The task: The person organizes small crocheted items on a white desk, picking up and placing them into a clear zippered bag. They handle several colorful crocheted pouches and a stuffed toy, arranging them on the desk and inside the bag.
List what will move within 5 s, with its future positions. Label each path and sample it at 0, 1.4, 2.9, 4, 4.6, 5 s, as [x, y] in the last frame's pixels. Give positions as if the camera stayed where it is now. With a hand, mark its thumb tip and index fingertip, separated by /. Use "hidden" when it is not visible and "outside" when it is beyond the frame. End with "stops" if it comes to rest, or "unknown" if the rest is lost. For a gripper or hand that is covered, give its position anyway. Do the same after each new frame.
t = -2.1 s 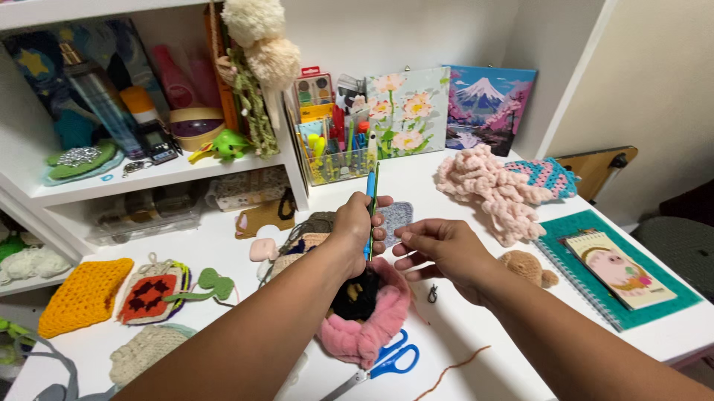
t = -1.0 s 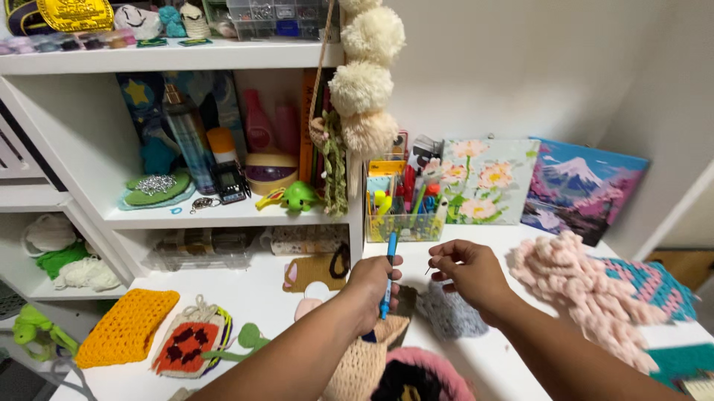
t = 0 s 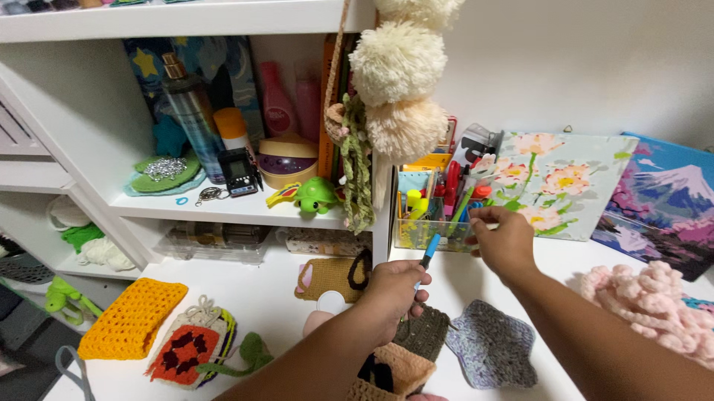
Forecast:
blue pen-like craft tool: [425, 262] [493, 295] [559, 299] [485, 212] [424, 200] [450, 269]
thin green crochet hook: hidden [479, 274] [460, 176] hidden hidden hidden
left hand: [422, 273]/[426, 270] [467, 259]/[468, 263] [475, 156]/[476, 158] [424, 266]/[424, 271] [419, 289]/[416, 280] [439, 278]/[438, 273]
right hand: [472, 220]/[471, 215] [501, 279]/[485, 283] [558, 293]/[541, 296] [446, 189]/[446, 201] [414, 206]/[424, 180] [457, 204]/[435, 206]

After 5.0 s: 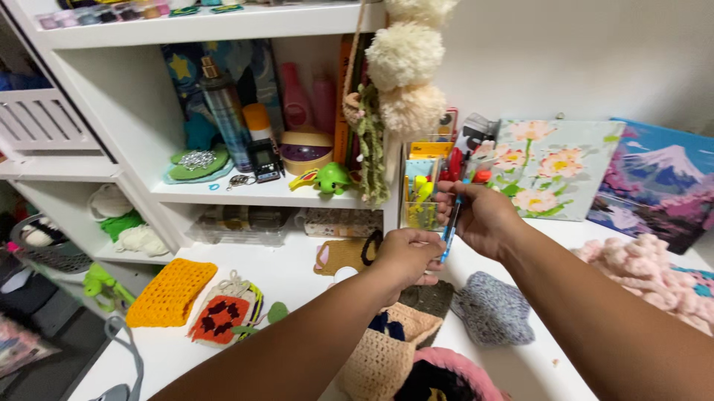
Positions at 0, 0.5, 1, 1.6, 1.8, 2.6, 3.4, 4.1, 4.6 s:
blue pen-like craft tool: [451, 228] [475, 250] [458, 262] [452, 176] [445, 175] [420, 180] [422, 190] stops
blue-grey crocheted star: [492, 310] [492, 310] [492, 310] [492, 310] [492, 310] [492, 310] [492, 310] [486, 331] [495, 340]
left hand: [443, 247]/[443, 245] [447, 233]/[442, 222] [450, 234]/[442, 217] [411, 249]/[407, 234] [408, 250]/[402, 235] [405, 259]/[401, 245] [395, 281]/[394, 267] [397, 334]/[394, 315] [465, 330]/[454, 323]
right hand: [459, 183]/[440, 186] [517, 226]/[507, 228] [446, 248]/[444, 227] [454, 171]/[458, 162] [447, 171]/[452, 164] [420, 182]/[428, 180] [459, 268]/[453, 247] [500, 362]/[486, 323] [523, 350]/[499, 320]

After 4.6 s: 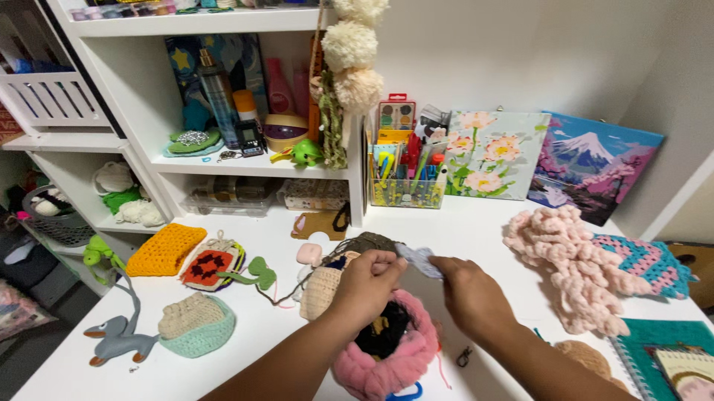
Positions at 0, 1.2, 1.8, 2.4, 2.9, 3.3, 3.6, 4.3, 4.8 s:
blue-grey crocheted star: [418, 260] [255, 256] [224, 257] [262, 240] [230, 239] [214, 243] [217, 234] [209, 229] [217, 253]
stack of crocheted squares with orange top: [212, 265] [212, 265] [216, 263] [207, 241] [198, 225] [182, 214] [193, 222] [191, 219] [215, 231]
left hand: [403, 262]/[398, 262] [234, 240]/[249, 240] [224, 263]/[206, 239] [208, 238]/[198, 221] [193, 213]/[200, 202] [173, 203]/[182, 200] [178, 207]/[203, 210] [176, 200]/[199, 209] [200, 217]/[214, 224]
right hand: [450, 279]/[434, 260] [279, 269]/[274, 242] [252, 275]/[253, 251] [289, 260]/[286, 235] [243, 242]/[240, 219] [245, 226]/[241, 234] [253, 218]/[243, 225] [270, 252]/[282, 253] [238, 220]/[232, 219]

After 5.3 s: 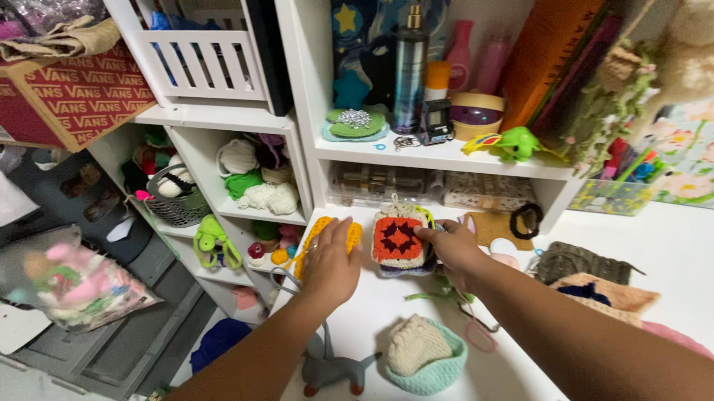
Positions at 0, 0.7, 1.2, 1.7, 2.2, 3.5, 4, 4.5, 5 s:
blue-grey crocheted star: [407, 265] [392, 261] [387, 246] stops
stack of crocheted squares with orange top: [400, 239] [386, 239] [382, 231] stops
yellow crocheted pouch: [326, 243] [332, 233] [350, 209] [535, 268] outside outside outside outside outside
left hand: [359, 246]/[346, 218] [338, 268]/[343, 232] [342, 232]/[338, 199] [493, 299]/[487, 242] outside/[666, 274] outside outside outside outside
right hand: [419, 229]/[424, 229] [401, 242]/[420, 224] [416, 238]/[409, 239] [509, 229]/[478, 234] outside/[713, 306] outside outside outside outside

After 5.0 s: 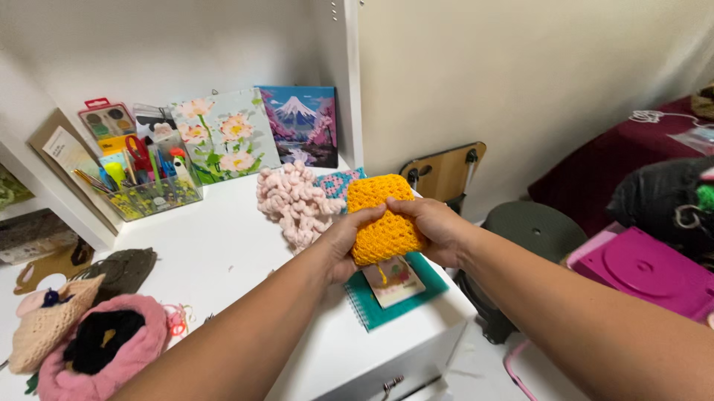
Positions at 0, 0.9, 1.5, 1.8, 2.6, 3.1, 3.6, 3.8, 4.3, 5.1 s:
yellow crocheted pouch: [383, 218] [340, 187] [347, 187] stops
tan crocheted bear head: [304, 286] [304, 286] hidden hidden [301, 282] [296, 294] [248, 327] [191, 337] [100, 367] outside
fluffy pink headband bundle with black center: [103, 345] [103, 345] [103, 345] [103, 345] [103, 345] [103, 345] [103, 345] [103, 345] [103, 345] [106, 317]
left hand: [381, 207]/[394, 214] [331, 184]/[328, 180] [345, 187]/[326, 176] [338, 187]/[337, 168] [302, 270]/[265, 257] [308, 301]/[283, 287] [263, 334]/[245, 327] [203, 337]/[199, 340] [108, 358]/[118, 361] outside
right hand: [392, 199]/[379, 206] [375, 188]/[377, 194] [368, 190]/[354, 170] [362, 202]/[346, 185] [349, 234]/[330, 211] [322, 293]/[297, 268] [265, 309]/[249, 298] [240, 295]/[231, 289] [172, 343]/[146, 321] [132, 336]/[102, 327]

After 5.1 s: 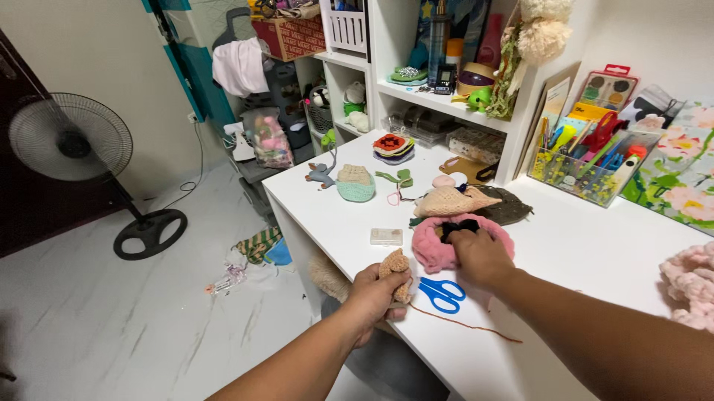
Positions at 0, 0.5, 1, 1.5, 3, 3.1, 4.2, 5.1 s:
tan crocheted bear head: [394, 273] [415, 269] [450, 273] [524, 289] [466, 252] [468, 256] [396, 249] [390, 221]
fluffy pink headband bundle with black center: [460, 239] [455, 222] [507, 238] [611, 291] [611, 266] stops
blue-handled scissors: [435, 292] [435, 292] [435, 292] [435, 292] [435, 292] [435, 292] [435, 292] [405, 288]
peach crocheted pouch with navy patch: [452, 200] [456, 199] [441, 221] stops
left hand: [408, 272]/[406, 273] [425, 266]/[423, 274] [451, 260]/[463, 271] [532, 268]/[547, 285] [465, 253]/[484, 257] [465, 254]/[484, 259] [402, 242]/[413, 254] [394, 214]/[405, 232]
right hand: [458, 265]/[451, 242] [473, 243]/[473, 218] [541, 268]/[531, 240] [646, 334]/[638, 298] [545, 274]/[561, 235] [529, 282]/[547, 249] [479, 309]/[516, 296] [414, 316]/[430, 283]

